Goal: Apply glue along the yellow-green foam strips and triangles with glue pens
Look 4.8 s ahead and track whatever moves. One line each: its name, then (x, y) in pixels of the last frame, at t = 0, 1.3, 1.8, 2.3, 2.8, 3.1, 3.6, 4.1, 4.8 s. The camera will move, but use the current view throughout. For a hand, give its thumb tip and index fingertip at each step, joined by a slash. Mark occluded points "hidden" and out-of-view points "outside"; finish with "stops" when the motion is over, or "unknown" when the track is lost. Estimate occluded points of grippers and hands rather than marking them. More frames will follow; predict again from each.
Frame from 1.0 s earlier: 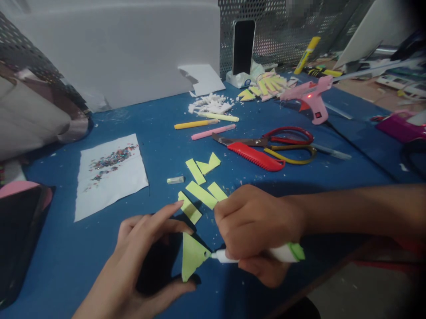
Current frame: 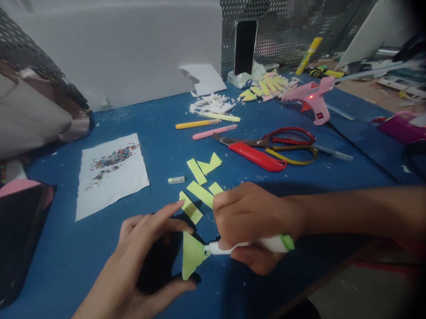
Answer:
white pen with green tip and end: (249, 245) (238, 238) (238, 251) (237, 244) (234, 235) (244, 240) (246, 236) (251, 238) (233, 238)
right hand: (230, 257)/(240, 256) (223, 271)/(225, 250) (220, 275)/(218, 259) (219, 265)/(217, 252) (219, 252)/(220, 247) (219, 251)/(227, 246) (225, 235)/(231, 244) (229, 242)/(244, 245) (220, 264)/(219, 252)

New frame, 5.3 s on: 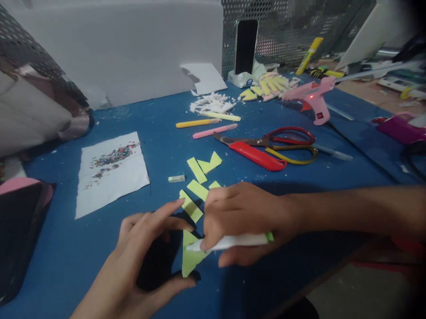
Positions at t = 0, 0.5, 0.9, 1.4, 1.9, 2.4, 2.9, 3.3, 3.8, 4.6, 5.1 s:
white pen with green tip and end: (230, 242) (256, 210) (252, 205) (252, 209) (253, 215) (253, 217) (255, 216) (257, 218) (243, 238) (243, 234) (231, 219)
yellow-green foam triangle with a hole: (192, 253) (177, 235) (166, 223) (159, 225) (151, 228) (151, 227) (160, 230) hidden hidden hidden hidden
yellow-green foam strip with slanted end: (191, 206) (191, 206) (191, 206) (191, 206) (191, 206) (191, 206) (191, 206) (190, 208) (197, 228) stops
right hand: (219, 280)/(212, 262) (250, 202)/(238, 219) (248, 201)/(236, 216) (245, 207)/(235, 221) (245, 210)/(235, 225) (246, 215)/(234, 226) (246, 209)/(237, 224) (248, 215)/(237, 226) (225, 242)/(232, 246) (222, 241)/(230, 243) (215, 225)/(220, 228)

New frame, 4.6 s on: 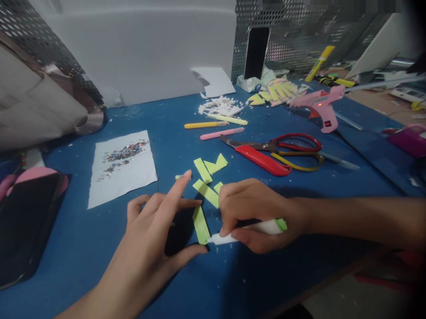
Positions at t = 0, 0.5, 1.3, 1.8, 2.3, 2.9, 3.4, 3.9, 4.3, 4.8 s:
white pen with green tip and end: (246, 233) (235, 219) (243, 227) (237, 214) (239, 221) (250, 230) (242, 231) (233, 223) (235, 217) (235, 206)
right hand: (226, 238)/(233, 241) (221, 223)/(225, 227) (225, 231)/(232, 234) (225, 214)/(230, 225) (226, 226)/(234, 232) (229, 221)/(236, 233) (224, 242)/(227, 237) (218, 245)/(220, 234) (218, 218)/(223, 222) (222, 200)/(224, 212)

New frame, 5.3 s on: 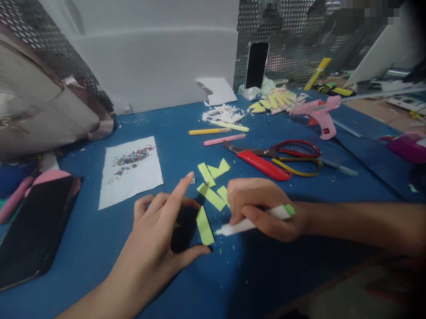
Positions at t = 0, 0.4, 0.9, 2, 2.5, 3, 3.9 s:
white pen with green tip and end: (255, 222) (253, 225) (256, 210) (258, 173) (241, 202) (244, 211) (237, 207)
yellow-green foam strip with slanted end: (204, 226) (203, 225) (189, 211) hidden (190, 213) stops
wide yellow-green foam strip: (211, 197) (211, 197) (211, 197) (211, 201) (209, 219) stops
left hand: (210, 240)/(189, 177) (207, 236)/(188, 175) (190, 217)/(178, 161) (212, 207)/(206, 153) (201, 230)/(189, 173) (200, 227)/(186, 173) (201, 229)/(182, 172)
right hand: (237, 212)/(240, 232) (236, 215)/(237, 233) (244, 195)/(238, 218) (254, 149)/(245, 177) (229, 198)/(226, 209) (226, 206)/(232, 217) (224, 210)/(227, 217)

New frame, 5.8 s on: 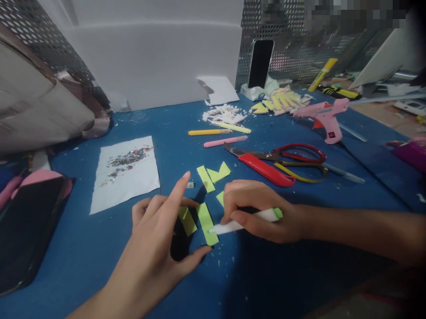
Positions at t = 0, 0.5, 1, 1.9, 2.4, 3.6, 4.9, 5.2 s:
white pen with green tip and end: (245, 222) (253, 229) (242, 207) (244, 208) (240, 202) (260, 202) (269, 209) (275, 213)
wide yellow-green foam strip: (208, 224) (207, 224) (207, 224) (207, 224) (207, 224) (200, 216) hidden hidden
narrow yellow-green foam strip: (221, 199) (221, 199) (221, 199) (221, 199) (221, 199) (221, 199) (237, 228) (237, 225)
left hand: (199, 235)/(183, 178) (199, 235)/(184, 177) (199, 234)/(184, 177) (202, 233)/(185, 177) (202, 236)/(185, 178) (196, 226)/(181, 171) (224, 237)/(222, 174) (231, 237)/(220, 176)
right hand: (230, 220)/(236, 234) (233, 217)/(241, 238) (228, 200)/(231, 216) (226, 196)/(232, 215) (227, 194)/(233, 213) (249, 180)/(241, 209) (256, 202)/(260, 216) (261, 209)/(262, 222)

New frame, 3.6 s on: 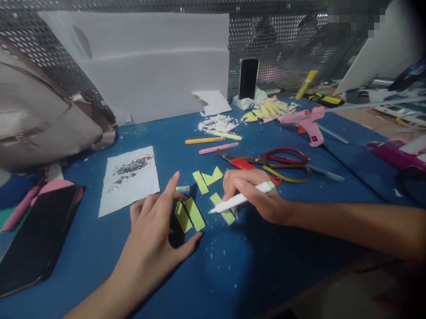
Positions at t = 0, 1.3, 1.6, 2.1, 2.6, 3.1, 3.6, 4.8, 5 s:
white pen with green tip and end: (242, 198) (252, 205) (256, 208) (258, 215) (262, 211) (257, 206) (262, 211) (256, 201) (256, 203)
narrow yellow-green foam strip: (223, 209) (225, 223) stops
left hand: (192, 224)/(177, 175) (218, 234)/(211, 176) (223, 233)/(210, 178) (226, 231)/(211, 179) (226, 232)/(211, 179) (225, 233)/(211, 179) (227, 230)/(211, 179) (225, 233)/(211, 178) (225, 234)/(211, 179)
right hand: (231, 180)/(228, 206) (240, 199)/(245, 212) (244, 204)/(246, 217) (245, 213)/(252, 226) (245, 203)/(250, 220) (244, 202)/(250, 218) (245, 201)/(253, 218) (241, 192)/(250, 209) (241, 191)/(250, 208)

